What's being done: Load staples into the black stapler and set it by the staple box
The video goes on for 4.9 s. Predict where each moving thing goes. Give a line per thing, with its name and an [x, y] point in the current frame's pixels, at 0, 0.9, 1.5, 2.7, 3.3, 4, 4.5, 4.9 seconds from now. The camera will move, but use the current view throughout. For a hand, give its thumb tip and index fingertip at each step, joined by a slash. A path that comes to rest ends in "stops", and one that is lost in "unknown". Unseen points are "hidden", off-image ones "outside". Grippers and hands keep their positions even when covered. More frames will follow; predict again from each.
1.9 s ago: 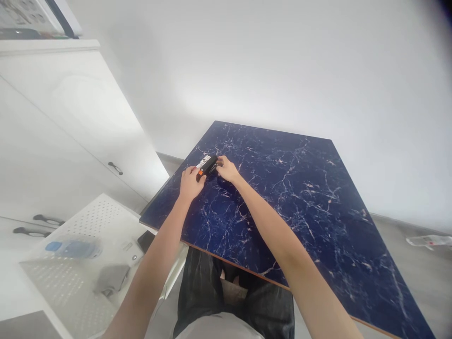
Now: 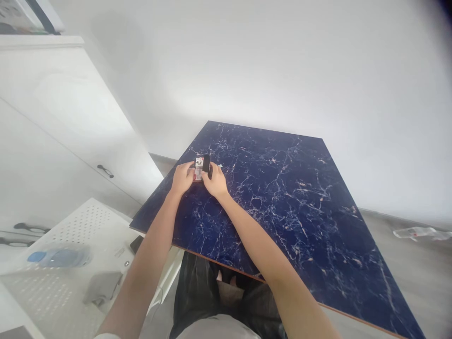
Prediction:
black stapler with orange tip: [206, 165] [207, 166] [205, 167] [247, 210] [248, 207] [244, 204] stops
red and white staple box: [198, 174] [192, 171] hidden [231, 196] [229, 189] stops
small white box with black picture: [199, 162] [199, 163] [199, 161] [249, 199] stops
silver strip of staples: [220, 166] [220, 166] [220, 166] hidden hidden [280, 216] [280, 218] [288, 224]
left hand: [192, 169]/[196, 163] [201, 178]/[205, 177] [209, 178]/[202, 165] [239, 219]/[243, 206] [233, 209]/[236, 201] [226, 205]/[229, 195] stops
right hand: [204, 172]/[209, 163] [204, 215]/[200, 217] [216, 191]/[210, 186] [264, 215]/[262, 210] [263, 217]/[260, 211] [282, 216]/[279, 216] [281, 218]/[279, 217] [292, 226]/[286, 230]

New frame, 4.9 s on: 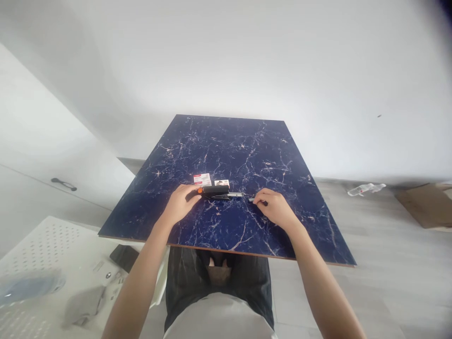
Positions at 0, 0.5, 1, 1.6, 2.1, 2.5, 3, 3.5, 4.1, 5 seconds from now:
black stapler with orange tip: [215, 190] [215, 191] [215, 191] [216, 191] [215, 191] [214, 191] [218, 190] [216, 191] [231, 188] [230, 188]
red and white staple box: [202, 180] [202, 180] [202, 180] [202, 180] [202, 180] [202, 180] [202, 180] [202, 180] [204, 182] [219, 199]
silver strip of staples: [251, 200] [253, 207] [252, 207] [234, 194] [233, 194] [239, 195] hidden hidden hidden hidden
left hand: [199, 195]/[201, 186] [199, 195]/[201, 187] [199, 196]/[202, 187] [199, 196]/[202, 187] [199, 196]/[202, 187] [201, 199]/[203, 184] [205, 201]/[206, 187] [206, 200]/[208, 188] [203, 189]/[205, 178] [220, 208]/[225, 192]
right hand: [259, 201]/[254, 205] [257, 209]/[254, 207] [256, 209]/[254, 205] [239, 195]/[235, 188] [238, 196]/[236, 190] [247, 198]/[249, 198] [241, 204]/[244, 201] [232, 207]/[236, 206] [230, 201]/[234, 187] [230, 201]/[233, 186]

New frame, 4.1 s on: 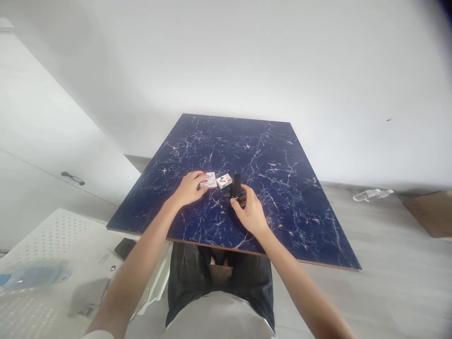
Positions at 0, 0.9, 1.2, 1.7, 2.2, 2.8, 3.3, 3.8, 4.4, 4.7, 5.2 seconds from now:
black stapler with orange tip: [236, 187] [235, 187] [236, 187] [236, 188] [236, 188] [236, 188] [236, 187] [236, 187] [247, 184] [267, 179] [302, 171]
red and white staple box: [208, 181] [224, 197] [224, 196] [225, 196] [225, 197] [225, 197] [226, 196] [226, 196] [236, 193] [256, 187] [293, 179]
small white box with black picture: [224, 181] [224, 181] [227, 179] [227, 181] [227, 181] [227, 181] [227, 180] [227, 181] [236, 179] [256, 174] [290, 167]
left hand: [207, 187]/[210, 177] [224, 206]/[230, 191] [221, 188]/[225, 177] [224, 197]/[229, 183] [225, 206]/[226, 196] [226, 207]/[229, 196] [226, 206]/[233, 180] [225, 208]/[231, 186] [237, 203]/[243, 187] [256, 197]/[261, 184] [295, 188]/[295, 177]
right hand: [234, 200]/[238, 186] [234, 200]/[238, 185] [235, 200]/[238, 185] [236, 200]/[238, 185] [236, 200]/[237, 185] [236, 200]/[237, 185] [236, 200]/[238, 184] [236, 200]/[237, 184] [247, 195]/[248, 182] [267, 189]/[269, 181] [306, 179]/[307, 175]

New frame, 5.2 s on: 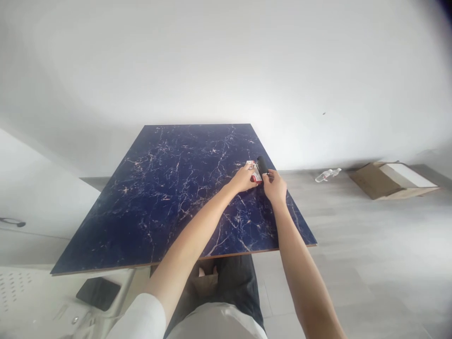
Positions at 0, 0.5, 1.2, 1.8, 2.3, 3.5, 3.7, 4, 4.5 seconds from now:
black stapler with orange tip: [262, 168] [270, 164] stops
left hand: [259, 184]/[258, 174] [266, 182]/[264, 165] [210, 192]/[212, 179] [213, 194]/[214, 186] [214, 193]/[214, 186] [213, 193]/[215, 185] [211, 191]/[212, 186] [174, 174]/[174, 171] [170, 176]/[170, 174]
right hand: [266, 174]/[268, 170] [272, 172]/[276, 167] [202, 191]/[200, 174] [201, 196]/[195, 180] [201, 194]/[195, 180] [201, 194]/[194, 180] [202, 194]/[195, 179] [234, 168]/[234, 159] [260, 166]/[270, 161]

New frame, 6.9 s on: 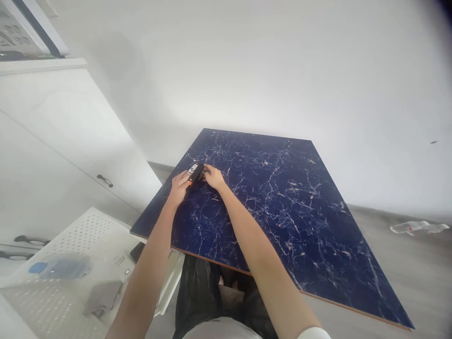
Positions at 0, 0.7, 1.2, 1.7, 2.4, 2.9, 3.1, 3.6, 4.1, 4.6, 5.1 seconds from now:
black stapler with orange tip: [196, 174] [196, 178] [202, 177] [202, 177] [198, 176] [198, 176] [198, 177] [199, 177] [199, 177] [204, 177] [206, 177]
red and white staple box: hidden hidden hidden hidden [180, 175] [180, 175] [180, 175] [185, 174] [187, 179] [195, 182] [198, 183]
left hand: [186, 181]/[192, 175] [194, 183]/[194, 179] [194, 183]/[200, 177] [195, 182]/[201, 177] [196, 182]/[194, 176] [198, 183]/[195, 177] [198, 183]/[196, 177] [187, 175]/[187, 171] [181, 179]/[183, 175] [189, 183]/[194, 179] [193, 177]/[198, 169]
right hand: [207, 174]/[201, 165] [211, 168]/[207, 169] [216, 170]/[212, 167] [213, 173]/[211, 169] [222, 168]/[218, 166] [215, 178]/[209, 165] [214, 179]/[206, 168] [218, 176]/[216, 167] [216, 176]/[211, 174] stops

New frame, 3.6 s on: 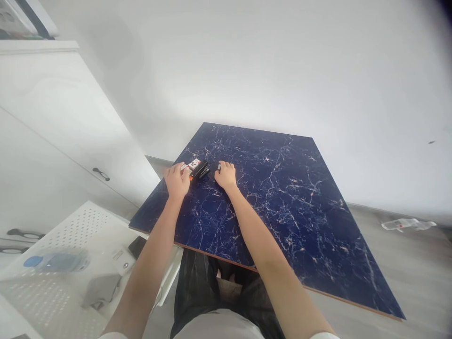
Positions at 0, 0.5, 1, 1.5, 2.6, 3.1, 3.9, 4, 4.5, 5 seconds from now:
black stapler with orange tip: [199, 170] [199, 170] [204, 172] [207, 172] [254, 193] [257, 198] [250, 192] stops
red and white staple box: [185, 169] [187, 174] [195, 177] [199, 178] hidden hidden [228, 182] [228, 182] hidden hidden
small white box with black picture: [194, 163] [194, 163] [194, 163] [200, 166] [246, 183] stops
left hand: [187, 170]/[187, 166] [180, 174]/[183, 170] [189, 178]/[194, 174] [194, 172]/[198, 164] [253, 204]/[252, 181] [256, 214]/[261, 190] [237, 193]/[239, 188] stops
right hand: [219, 171]/[217, 162] [216, 171]/[211, 169] [214, 174]/[209, 167] [216, 173]/[211, 168] [267, 193]/[258, 184] [265, 198]/[257, 190] [259, 200]/[258, 195] [262, 201]/[260, 195] [277, 202]/[275, 200] [282, 204]/[280, 201]

